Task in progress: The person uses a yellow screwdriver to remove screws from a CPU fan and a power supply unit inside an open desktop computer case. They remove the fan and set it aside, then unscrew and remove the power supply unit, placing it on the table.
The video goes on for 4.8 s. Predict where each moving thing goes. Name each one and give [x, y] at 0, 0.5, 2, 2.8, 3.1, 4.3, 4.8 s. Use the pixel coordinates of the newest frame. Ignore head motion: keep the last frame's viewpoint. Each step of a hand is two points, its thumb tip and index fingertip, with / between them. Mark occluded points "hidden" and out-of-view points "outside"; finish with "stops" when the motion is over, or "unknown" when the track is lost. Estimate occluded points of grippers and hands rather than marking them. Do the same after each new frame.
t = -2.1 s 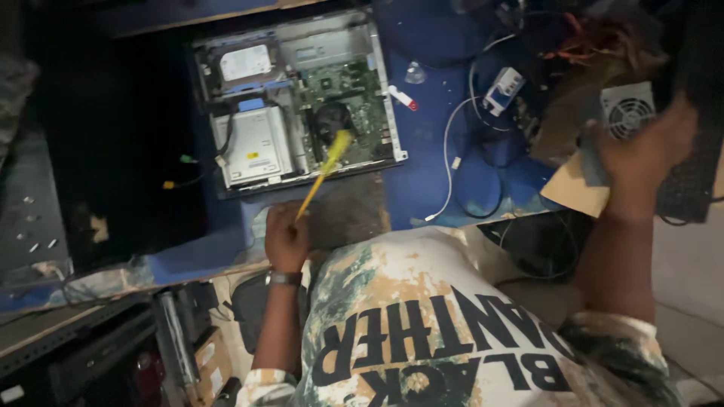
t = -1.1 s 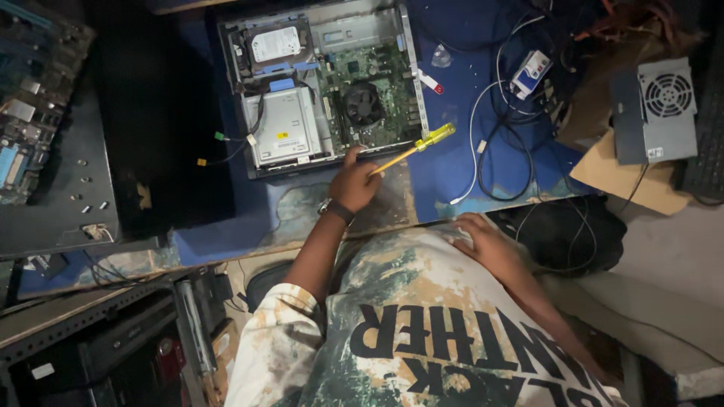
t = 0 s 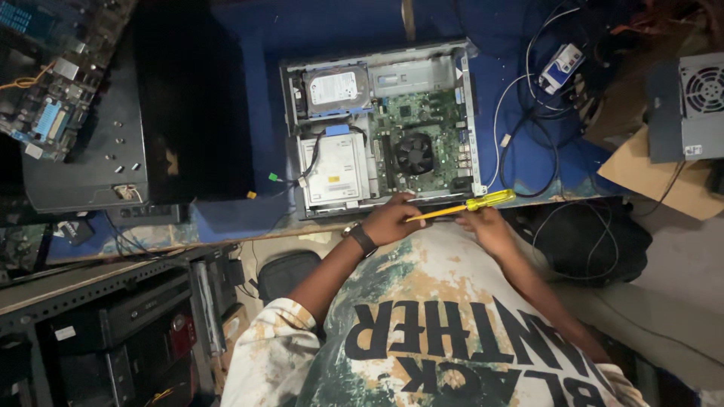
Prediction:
yellow screwdriver: [463, 208] [429, 175] [347, 162] [348, 162] [348, 161] [360, 153] [500, 169]
left hand: [426, 226]/[423, 220] [397, 206]/[394, 202] [350, 204]/[348, 207] [351, 204]/[350, 208] [351, 203]/[350, 209] [350, 198]/[354, 200] [450, 196]/[448, 185]
right hand: [456, 202]/[451, 206] [476, 205]/[480, 202] [475, 187]/[483, 177] [488, 175]/[483, 175] [489, 172]/[482, 171] [483, 178]/[492, 170] [511, 168]/[514, 136]

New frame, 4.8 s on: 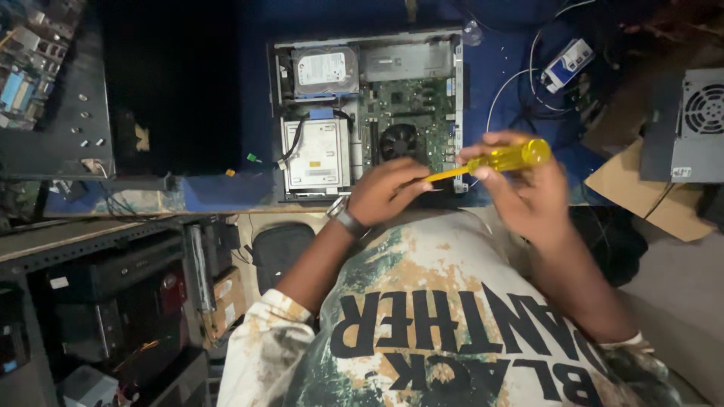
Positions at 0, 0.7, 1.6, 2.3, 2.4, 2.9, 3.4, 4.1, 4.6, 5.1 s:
yellow screwdriver: [475, 166] [450, 158] [444, 155] [434, 156] [433, 156] hidden hidden hidden [430, 163] [440, 163]
left hand: [426, 188]/[427, 175] [429, 164]/[434, 153] [426, 163]/[426, 155] [436, 173]/[440, 161] [434, 164]/[435, 158] [441, 173]/[445, 169] [441, 179]/[442, 169] [432, 171]/[438, 164] [434, 165]/[432, 156] [436, 166]/[435, 156]
right hand: [482, 167]/[489, 135] [445, 173]/[452, 140] [461, 156]/[442, 147] [430, 153]/[454, 177] [433, 141]/[434, 164] [450, 145]/[468, 177] [445, 162]/[467, 184] [461, 142]/[470, 177] [445, 156]/[451, 173] [415, 179]/[438, 161]

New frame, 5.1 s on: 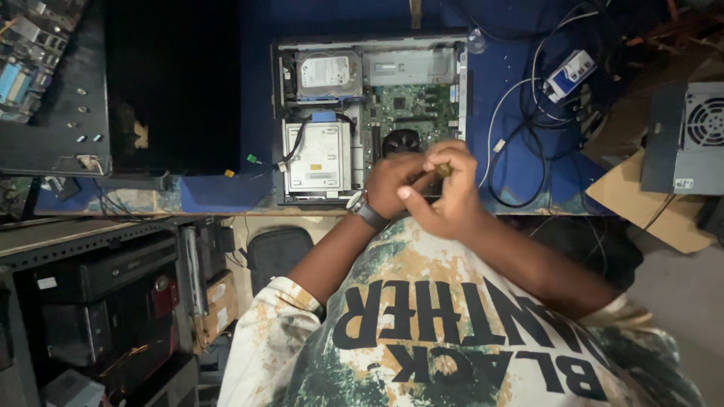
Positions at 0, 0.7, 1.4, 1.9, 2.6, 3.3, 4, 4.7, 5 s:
left hand: [433, 176]/[432, 165] [434, 175]/[430, 165] [434, 182]/[441, 170] [427, 175]/[428, 163] [434, 176]/[434, 162] [430, 181]/[436, 170] [434, 171]/[437, 158] [443, 177]/[450, 167] [446, 186]/[460, 177]
right hand: [412, 188]/[435, 170] [443, 166]/[447, 175] [444, 169]/[449, 186] [425, 188]/[445, 171] [445, 168]/[443, 170] [451, 154]/[454, 182] [433, 159]/[434, 168] [450, 219]/[434, 187] [454, 213]/[434, 182]

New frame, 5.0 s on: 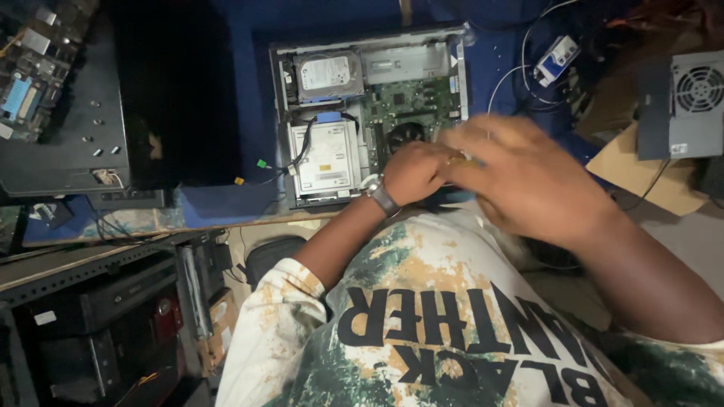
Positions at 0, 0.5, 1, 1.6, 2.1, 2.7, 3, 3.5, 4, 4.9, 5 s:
yellow screwdriver: [456, 159] [460, 153] [466, 152] [457, 154] [443, 161] [424, 155] [425, 154] [419, 157] [416, 153] stops
left hand: [450, 173]/[462, 163] [461, 162]/[464, 153] [464, 165]/[461, 157] [462, 165]/[459, 156] [451, 167]/[455, 153] [419, 168]/[414, 158] [420, 169]/[416, 160] [417, 167]/[414, 160] [418, 165]/[418, 149] [415, 160]/[416, 154] [418, 165]/[424, 155]
right hand: [471, 194]/[448, 166] [478, 172]/[482, 152] [473, 166]/[481, 134] [481, 181]/[465, 150] [445, 177]/[450, 145] [430, 166]/[439, 135] [429, 165]/[436, 136] [419, 176]/[429, 140] [436, 164]/[415, 137] [425, 137]/[429, 158] [423, 133]/[443, 162]

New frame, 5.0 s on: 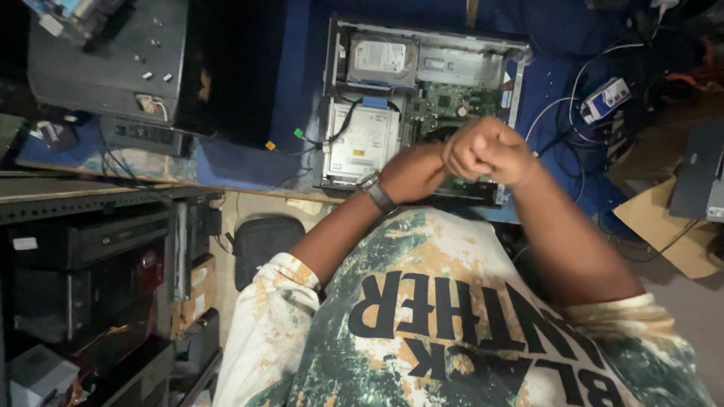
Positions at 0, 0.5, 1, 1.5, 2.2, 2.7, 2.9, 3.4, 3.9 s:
yellow screwdriver: [452, 159] [463, 158] [474, 158] [461, 145] [466, 158] [473, 162] [479, 160] hidden hidden
right hand: [481, 135]/[488, 170] [478, 136]/[473, 151] [459, 158]/[471, 152] [482, 139]/[477, 142] [458, 154]/[455, 160] [475, 160]/[464, 156] [509, 114]/[488, 165] [480, 154]/[496, 189] [479, 150]/[473, 167]

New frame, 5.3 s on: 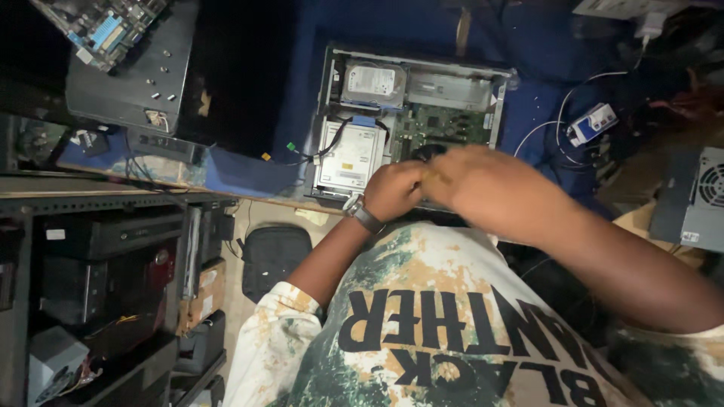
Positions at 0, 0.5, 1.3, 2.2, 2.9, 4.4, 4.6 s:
yellow screwdriver: [428, 181] [414, 186] [418, 182] hidden hidden [419, 169] [437, 164]
left hand: [424, 185]/[435, 175] [419, 187]/[423, 173] [429, 192]/[430, 179] [424, 191]/[430, 173] [417, 187]/[424, 166] [412, 180]/[415, 168] [426, 172]/[428, 157]
right hand: [451, 200]/[432, 183] [433, 210]/[424, 177] [426, 219]/[415, 192] [423, 196]/[430, 177] [423, 193]/[420, 166] [432, 184]/[423, 150] [437, 180]/[436, 139]

